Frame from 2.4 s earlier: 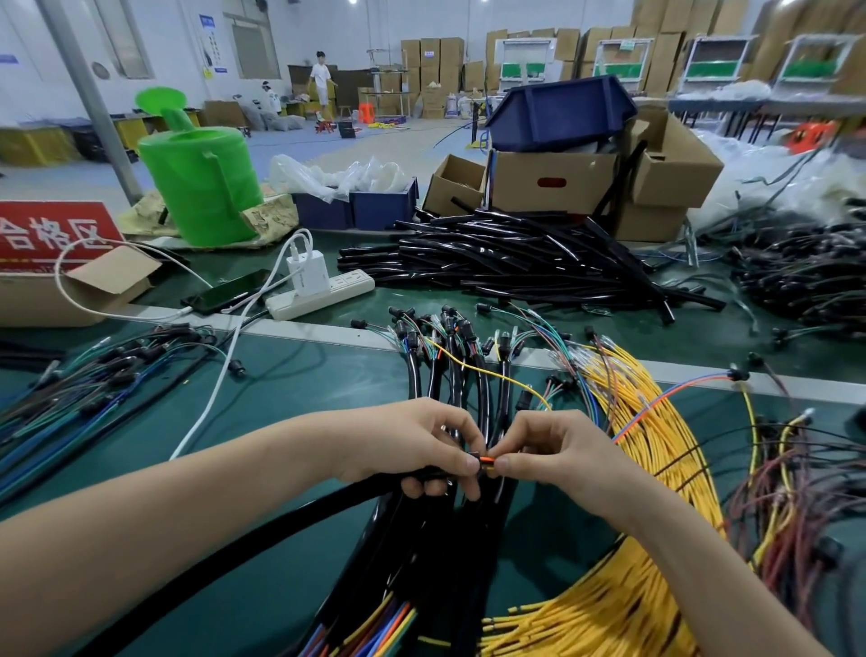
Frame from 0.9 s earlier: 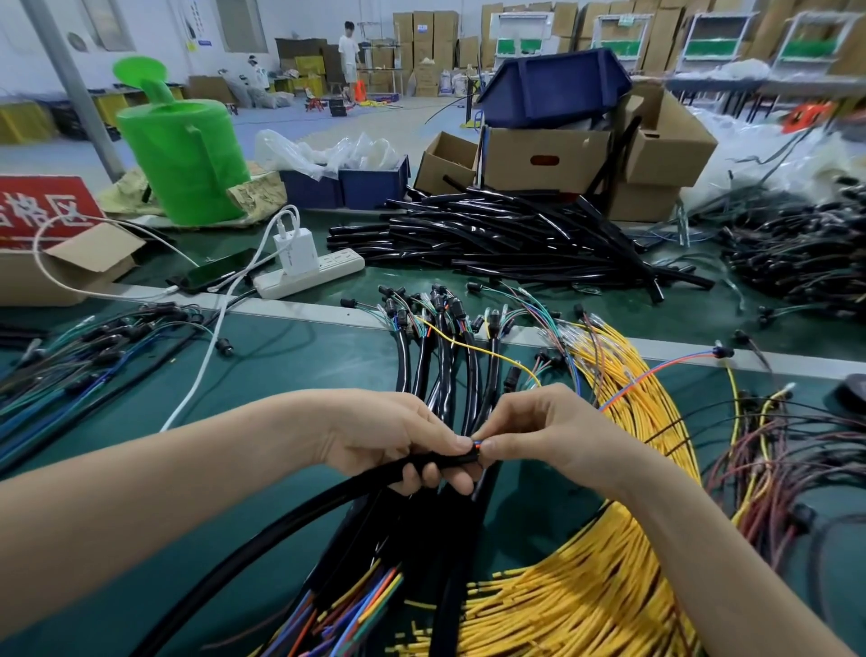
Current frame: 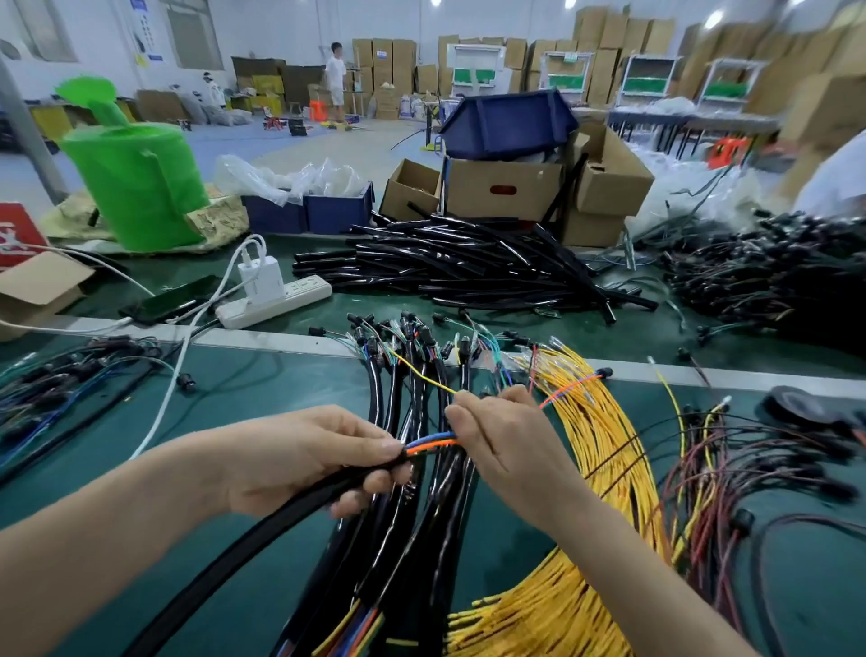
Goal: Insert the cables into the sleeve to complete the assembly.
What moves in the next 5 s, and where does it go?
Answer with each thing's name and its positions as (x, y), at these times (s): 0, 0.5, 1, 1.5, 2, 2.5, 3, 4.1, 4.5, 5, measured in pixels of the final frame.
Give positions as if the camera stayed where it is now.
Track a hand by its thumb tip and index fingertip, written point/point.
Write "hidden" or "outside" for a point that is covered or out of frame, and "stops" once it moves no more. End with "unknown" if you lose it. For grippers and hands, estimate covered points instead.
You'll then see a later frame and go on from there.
black cable sleeve: (257, 539) (187, 507) (73, 532) (123, 552) (116, 536) (137, 557) (171, 536) (205, 553) (180, 541) (186, 536)
multicolored wire bundle with connectors: (444, 439) (434, 330) (377, 336) (555, 393) (394, 410) (402, 429) (419, 359) (439, 437) (423, 403) (423, 421)
left hand: (415, 454)/(406, 484) (366, 344)/(383, 382) (326, 366)/(315, 407) (386, 385)/(388, 430) (361, 405)/(358, 446) (340, 442)/(333, 479) (357, 379)/(358, 422) (443, 429)/(419, 475) (391, 423)/(382, 473) (387, 418)/(409, 484)
right hand: (452, 400)/(461, 441) (443, 285)/(437, 321) (342, 262)/(387, 325) (369, 369)/(391, 410) (388, 360)/(437, 423) (398, 447)/(419, 411) (448, 367)/(452, 335) (413, 453)/(402, 391) (466, 408)/(456, 407) (459, 400)/(444, 406)

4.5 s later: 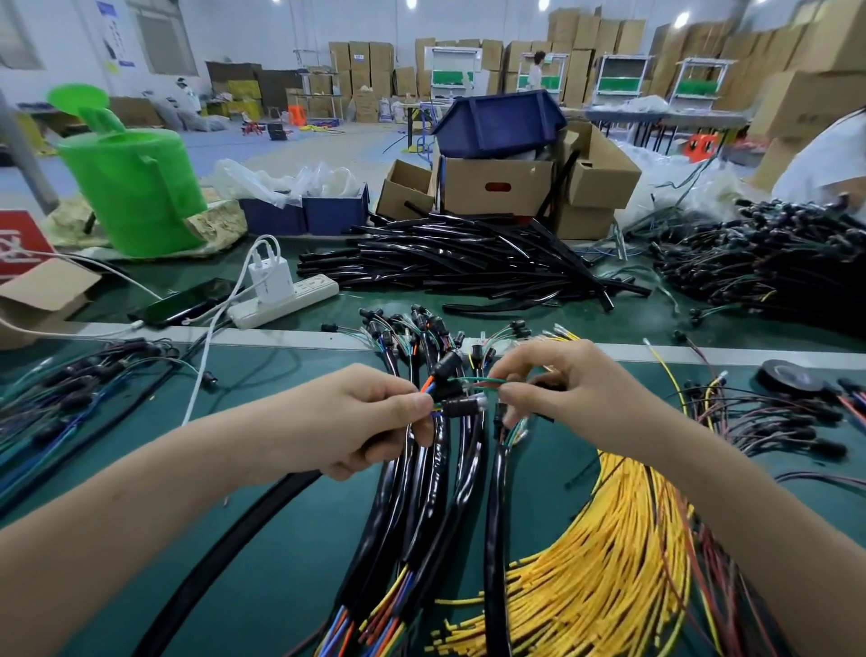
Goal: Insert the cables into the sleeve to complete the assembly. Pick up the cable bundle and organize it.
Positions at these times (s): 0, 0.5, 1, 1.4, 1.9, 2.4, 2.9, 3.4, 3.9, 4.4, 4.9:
black cable sleeve: (257, 517) (264, 512) (268, 539) (349, 471) (357, 567) (396, 444) (362, 512) stops
multicolored wire bundle with connectors: (457, 386) (461, 402) (485, 410) (416, 262) (439, 373) stops
black sleeved wire harness: (497, 535) (497, 535) (497, 535) (497, 535) (491, 526) (510, 530) (448, 461) (448, 432) (436, 471) (432, 483) (415, 532)
left hand: (440, 400)/(428, 450) (437, 396)/(456, 457) (464, 408)/(461, 467) (403, 301)/(424, 287) (420, 453)/(415, 376) (445, 552)/(461, 468) (372, 533)/(396, 477) (452, 596)/(475, 497) outside/(449, 597) (349, 624)/(399, 618) (99, 458)/(96, 439)
right hand: (496, 390)/(488, 388) (492, 381)/(480, 386) (502, 361)/(487, 361) (534, 400)/(534, 401) (491, 487)/(507, 509) (495, 434)/(506, 458) (469, 336)/(476, 348) (483, 310)/(478, 317) (480, 377)/(471, 384) (463, 368)/(475, 356) (364, 411)/(382, 363)

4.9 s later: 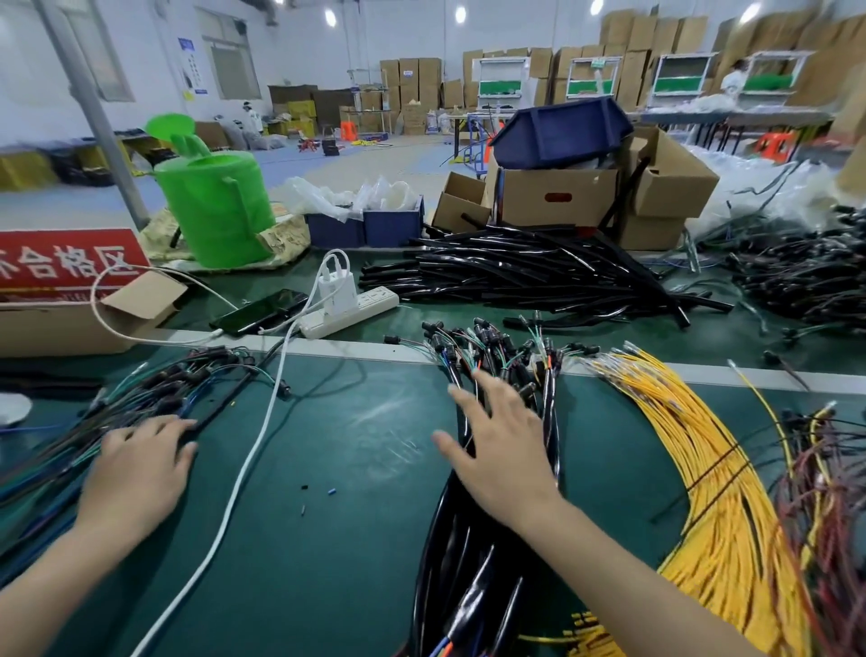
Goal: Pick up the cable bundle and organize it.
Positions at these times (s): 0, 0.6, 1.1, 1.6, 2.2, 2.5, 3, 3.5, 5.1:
blue and green wire set: (122, 406) (152, 401) (129, 404) (6, 435) (386, 424) (541, 384) (532, 361) (508, 399) (484, 402)
left hand: (186, 456)/(183, 438) (176, 419)/(185, 421) (131, 407)/(131, 394) (71, 264)/(70, 235) (524, 308)/(542, 295) (460, 439)/(489, 460) (461, 518)/(457, 544) (508, 541)/(514, 524) (475, 459)/(496, 467)
right hand: (434, 426)/(450, 378) (442, 436)/(454, 413) (441, 437)/(451, 413) (438, 439)/(448, 416) (468, 329)/(451, 340) (603, 320)/(591, 328) (575, 272)/(567, 282) (693, 403)/(700, 406) (741, 125)/(710, 136)

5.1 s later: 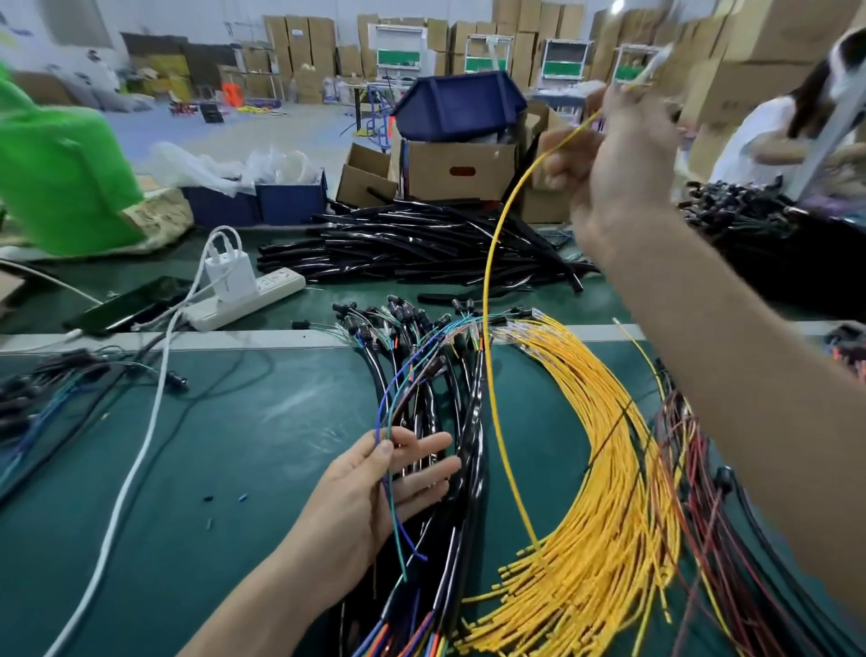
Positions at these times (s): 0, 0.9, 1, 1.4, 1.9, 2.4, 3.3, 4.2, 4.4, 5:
blue and green wire set: (399, 379) (416, 362) (414, 361) (458, 330) (471, 330) (479, 324) (452, 320) (405, 334) stops
single yellow wire: (487, 291) (448, 336) (450, 335) (486, 297) (502, 300) (513, 304) (478, 294) (431, 310) stops
left hand: (395, 438)/(416, 443) (406, 439)/(430, 447) (402, 435)/(427, 442) (387, 432)/(414, 426) (380, 437)/(398, 433) (292, 414)/(353, 385) (389, 450)/(420, 454) (386, 454)/(404, 471) stops
right hand: (616, 96)/(591, 105) (397, 396)/(392, 425) (399, 389)/(387, 415) (434, 341)/(428, 360) (427, 364)/(422, 369) (427, 355)/(419, 365) (410, 385)/(412, 398) (704, 357)/(696, 365) (709, 365)/(710, 372) (732, 377)/(766, 369)

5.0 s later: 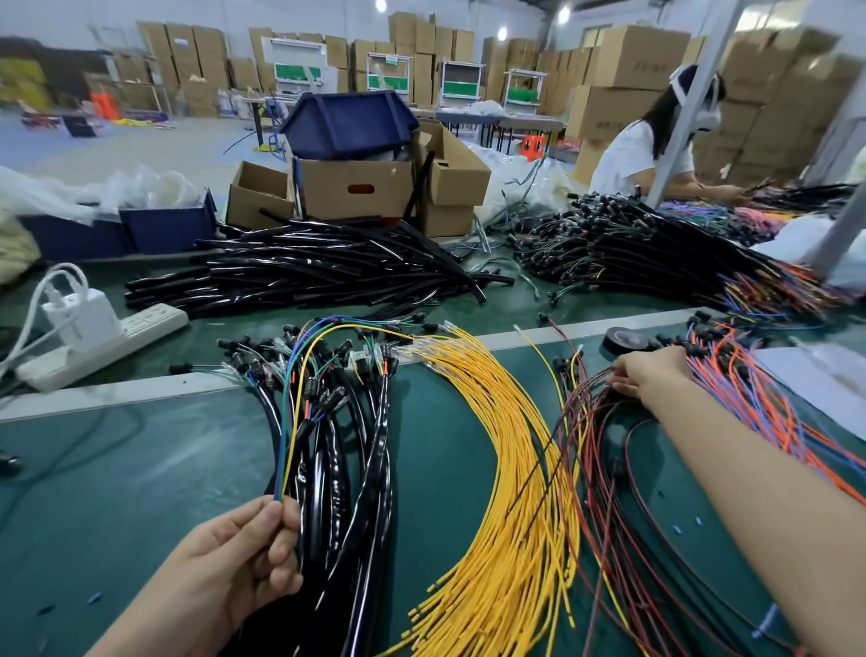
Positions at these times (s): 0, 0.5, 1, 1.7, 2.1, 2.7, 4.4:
blue and green wire set: (291, 368) (291, 365) (263, 381) (293, 370) (285, 373) (282, 371) (293, 364)
single yellow wire: (317, 341) (314, 350) (294, 372) (311, 348) (306, 353) (304, 361) (328, 358)
red and black wire pair: (585, 420) (547, 296) (410, 268) (353, 352) (354, 385) (356, 369) (349, 363)
left hand: (278, 512)/(300, 527) (291, 501)/(314, 518) (273, 492)/(281, 516) (291, 495)/(304, 526) (291, 502)/(298, 527) (294, 504)/(331, 501) (299, 506)/(326, 514)
right hand: (620, 371)/(646, 359) (585, 223)/(586, 220) (553, 168)/(550, 167) (412, 266)/(410, 270) (319, 417)/(317, 410) (322, 428)/(320, 425) (746, 337)/(749, 321)

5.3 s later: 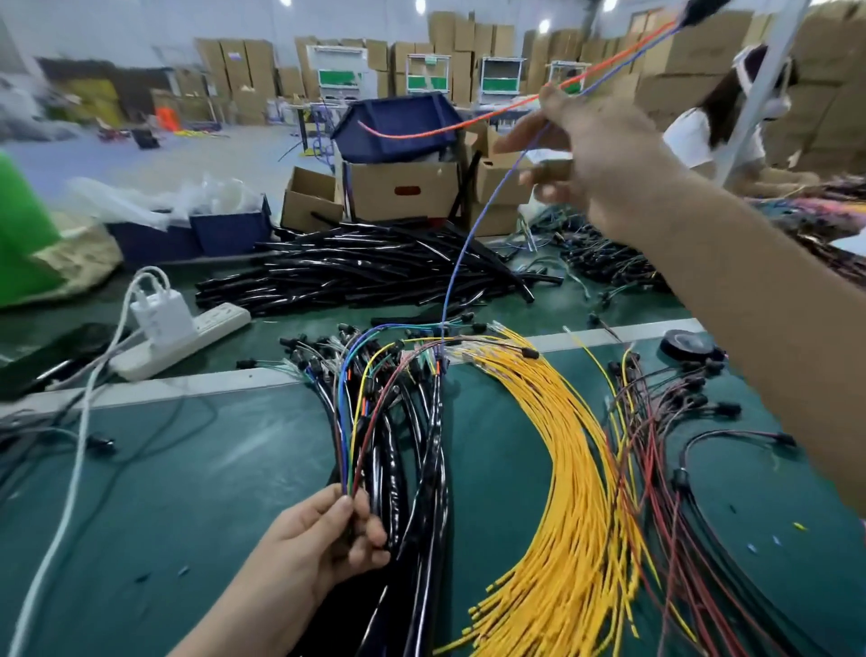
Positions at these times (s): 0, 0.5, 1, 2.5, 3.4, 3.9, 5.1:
blue and green wire set: (346, 359) (331, 372) (328, 379) (323, 381) (394, 362) (419, 369) (408, 370)
single yellow wire: (376, 356) (362, 365) (357, 374) (348, 375) (382, 366) (406, 370) (414, 375)
red and black wire pair: (399, 368) (382, 377) (363, 420) (370, 406) (424, 380) (443, 397) (447, 400)
orange and blue wire pair: (534, 122) (430, 252) (380, 446) (403, 394) (474, 410) (481, 423) (477, 417)
left hand: (360, 504)/(371, 515) (354, 498)/(365, 508) (349, 498)/(360, 512) (356, 510)/(363, 525) (357, 520)/(330, 545) (337, 499)/(351, 510) (304, 518)/(332, 466)
right hand: (546, 92)/(516, 146) (430, 158)/(418, 186) (361, 263)/(366, 296) (488, 308)/(472, 321) (306, 527)/(300, 495) (344, 495)/(315, 469) (355, 480)/(340, 449)

